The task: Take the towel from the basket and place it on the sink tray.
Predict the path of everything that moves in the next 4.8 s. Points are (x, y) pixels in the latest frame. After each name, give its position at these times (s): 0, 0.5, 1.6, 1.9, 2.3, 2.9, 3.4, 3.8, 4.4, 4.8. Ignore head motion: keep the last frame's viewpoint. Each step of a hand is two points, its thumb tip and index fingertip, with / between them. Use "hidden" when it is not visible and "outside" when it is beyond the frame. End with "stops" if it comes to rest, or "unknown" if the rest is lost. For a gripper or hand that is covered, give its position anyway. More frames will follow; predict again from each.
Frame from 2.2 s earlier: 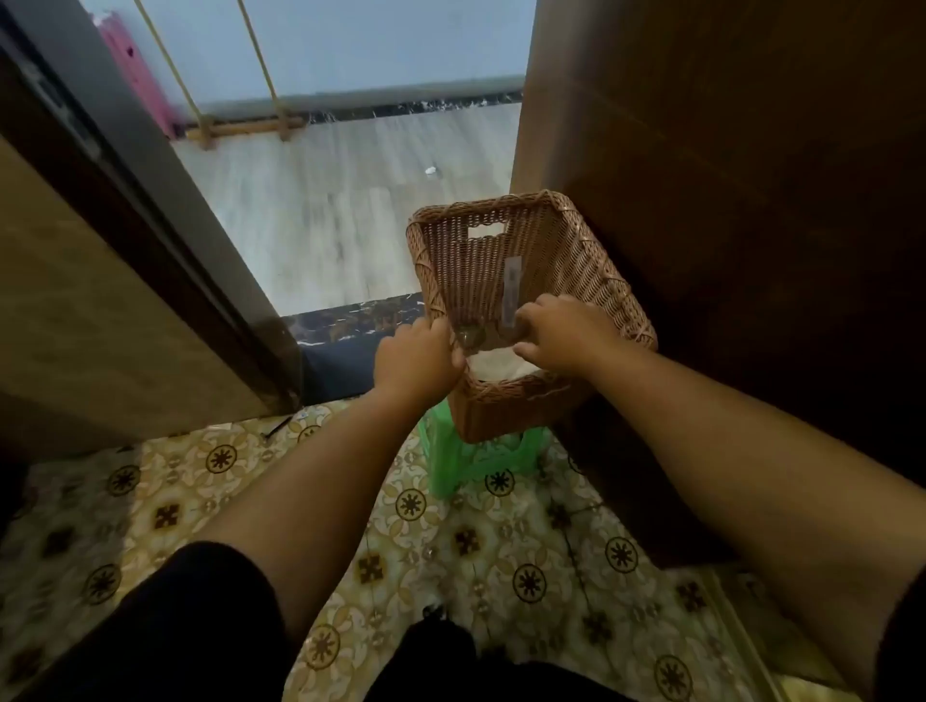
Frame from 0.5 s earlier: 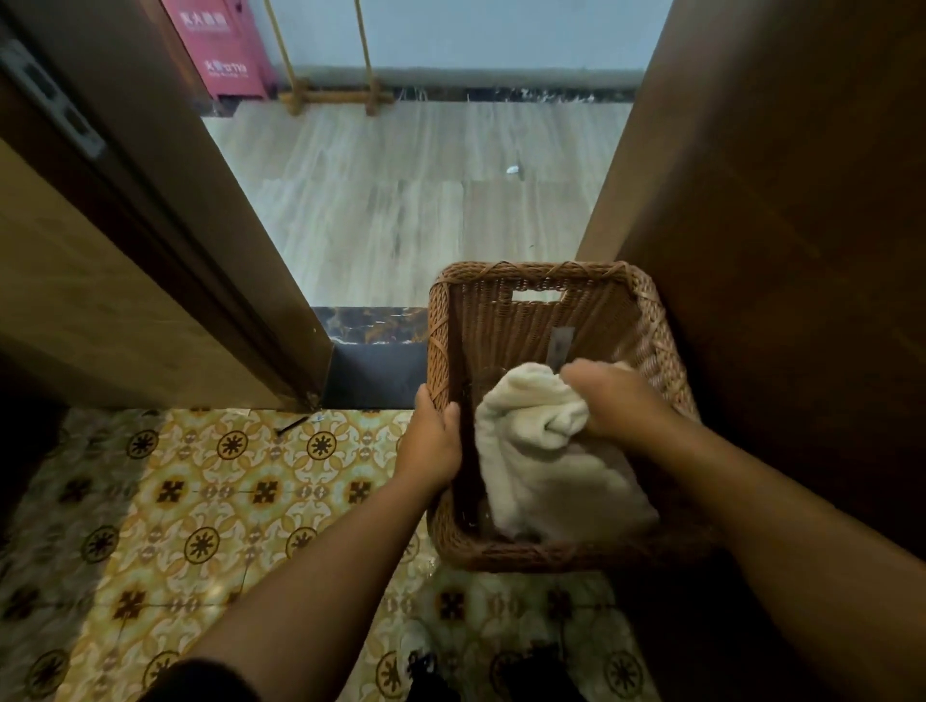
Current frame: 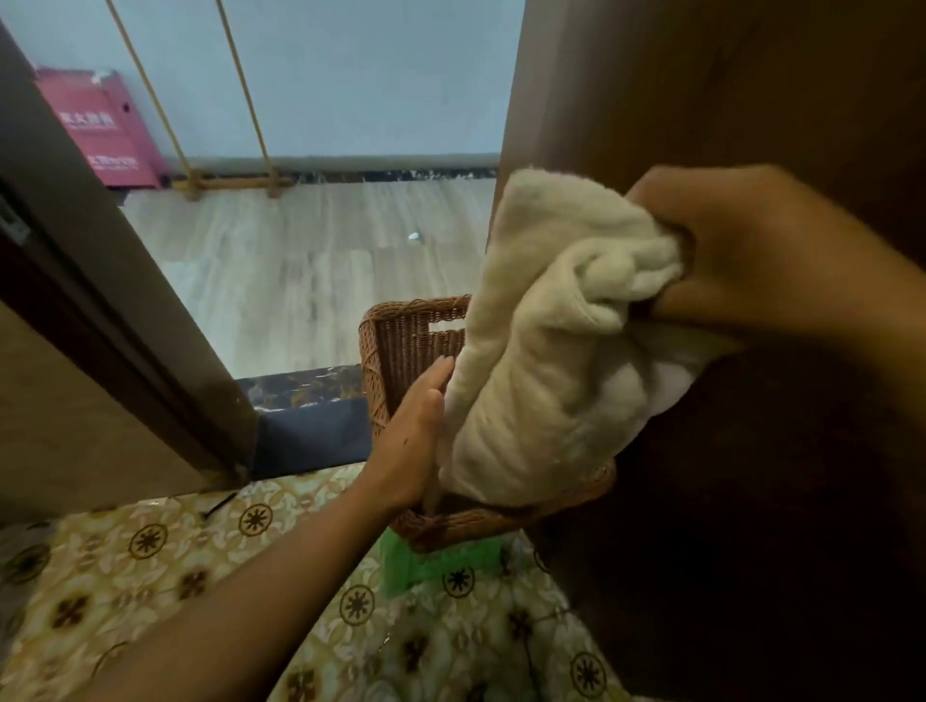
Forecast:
white towel: (557, 347) (298, 523) outside outside outside outside outside outside outside outside
left hand: (447, 385)/(464, 353) (215, 655)/(216, 610) outside outside outside outside outside outside outside outside
right hand: (608, 288)/(611, 243) (12, 443)/(8, 380) outside outside outside outside outside outside outside outside

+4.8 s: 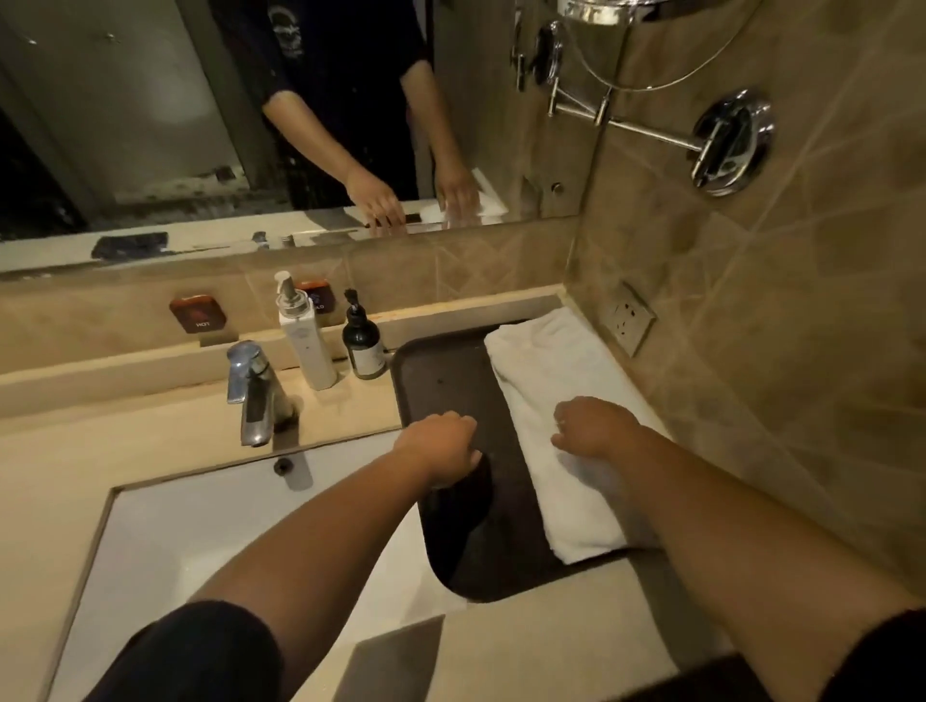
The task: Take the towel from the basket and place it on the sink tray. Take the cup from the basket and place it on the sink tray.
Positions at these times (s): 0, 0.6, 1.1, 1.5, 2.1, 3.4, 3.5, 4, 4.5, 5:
left hand: (478, 452)/(468, 435) outside/(590, 686) unknown
right hand: (552, 433)/(559, 419) outside unknown

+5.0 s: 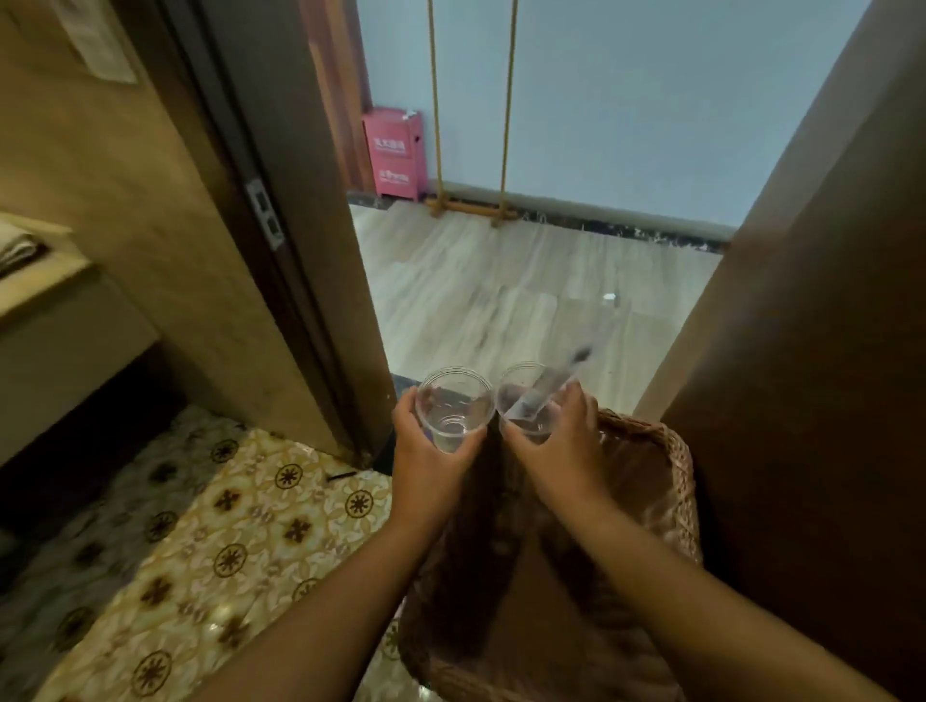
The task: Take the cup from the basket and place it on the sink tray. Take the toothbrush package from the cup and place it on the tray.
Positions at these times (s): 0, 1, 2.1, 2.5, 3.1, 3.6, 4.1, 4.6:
clear plastic cup: (453, 408) outside outside outside outside stops
clear plastic cup: (531, 402) outside outside outside outside stops
toothbrush package: (564, 369) outside outside outside outside outside outside outside
left hand: (490, 428)/(426, 384) outside outside outside outside outside outside outside
right hand: (501, 422)/(558, 377) outside outside outside outside outside outside outside

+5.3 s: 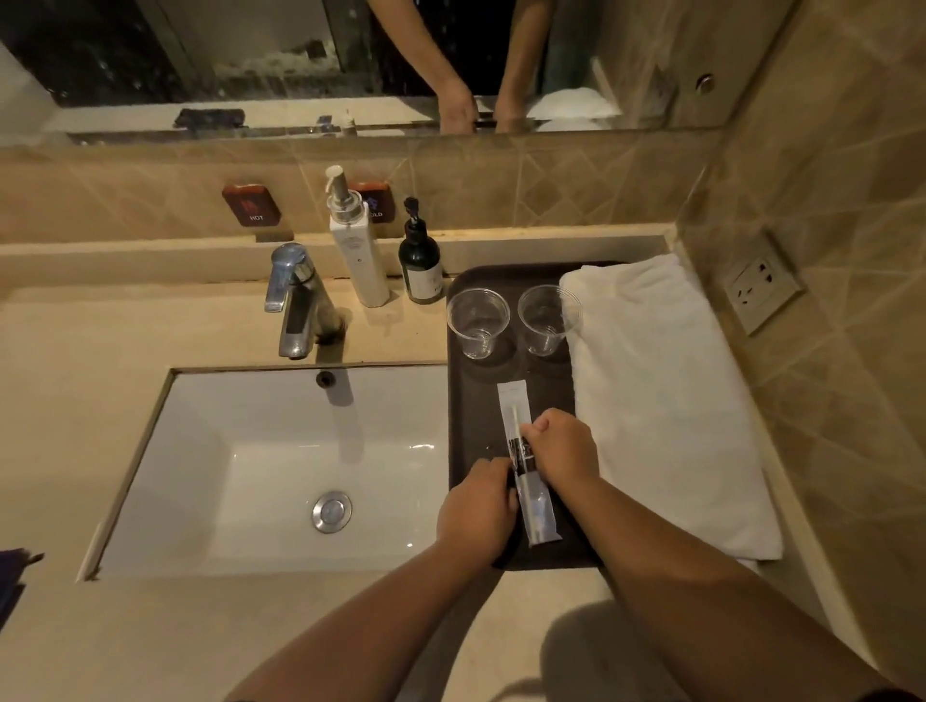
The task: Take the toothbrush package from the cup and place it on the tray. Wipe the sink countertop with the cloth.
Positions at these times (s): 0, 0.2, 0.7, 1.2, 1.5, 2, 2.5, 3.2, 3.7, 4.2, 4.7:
toothbrush package: (527, 460) (520, 459) (522, 457) (523, 456) (513, 426) (513, 426) (513, 426) (513, 426) hidden hidden hidden
dark folded cloth: (12, 579) (12, 579) (12, 579) (12, 579) (12, 579) (12, 579) (12, 579) (12, 579) outside (37, 606) (13, 425)
left hand: (518, 477)/(520, 477) (517, 478)/(517, 480) (522, 530)/(522, 466) (521, 522)/(522, 461) (498, 469)/(483, 423) (440, 473)/(419, 447) (348, 491)/(329, 468) outside outside outside outside
right hand: (529, 423)/(535, 443) (522, 422)/(531, 444) (529, 449)/(521, 415) (521, 453)/(519, 428) (513, 446)/(514, 410) (478, 486)/(488, 433) (413, 477)/(427, 432) (121, 504)/(164, 463) outside outside outside

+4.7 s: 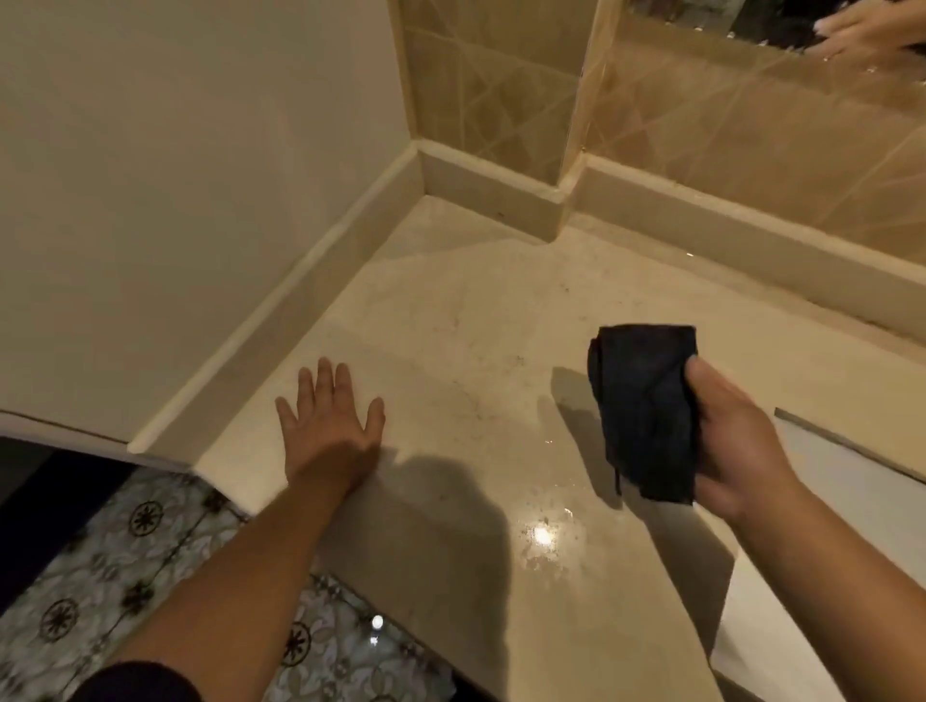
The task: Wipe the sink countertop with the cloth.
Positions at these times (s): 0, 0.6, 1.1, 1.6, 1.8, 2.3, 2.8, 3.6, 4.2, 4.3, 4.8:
dark folded cloth: (645, 412) (588, 281) (507, 547) (495, 653) (601, 555) (672, 284) (575, 577) (592, 645) (709, 305) (702, 311) (545, 694)
right hand: (678, 363)/(640, 367) (560, 290)/(566, 260) (482, 604)/(463, 555) (500, 637)/(460, 618) (618, 537)/(566, 528) (671, 302)/(671, 282) (564, 640)/(545, 593) (601, 633)/(550, 609) (696, 322)/(699, 297) (696, 338)/(699, 310) outside

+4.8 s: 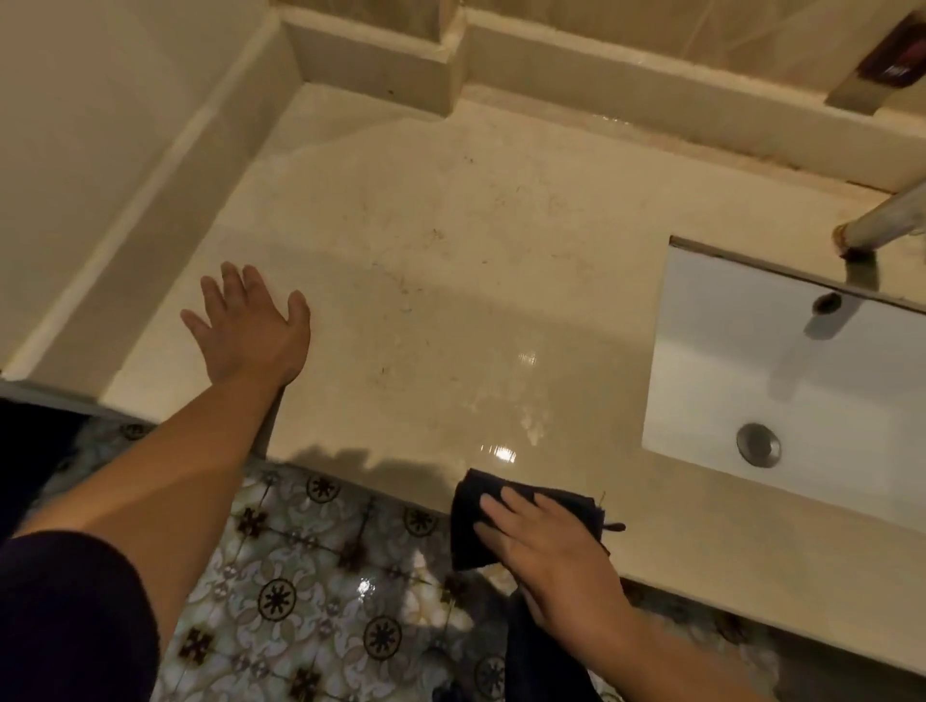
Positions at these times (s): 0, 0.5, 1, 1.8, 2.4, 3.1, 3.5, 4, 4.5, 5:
dark folded cloth: (514, 521) (580, 341) (537, 159) (449, 595) (580, 181) (434, 636) outside outside (544, 449) (505, 398)
left hand: (294, 296)/(242, 272) (291, 296)/(241, 271) (293, 297)/(244, 273) (295, 294)/(244, 269) (292, 298)/(242, 274) (301, 318)/(259, 295) (371, 668)/(387, 543) outside (464, 434)/(467, 425) (421, 432)/(435, 421)
right hand: (513, 615)/(472, 551) (596, 307)/(560, 302) (526, 175)/(526, 148) (441, 563)/(417, 529) (581, 197)/(577, 168) (466, 650)/(436, 611) outside outside (623, 452)/(599, 434) (548, 445)/(539, 435)

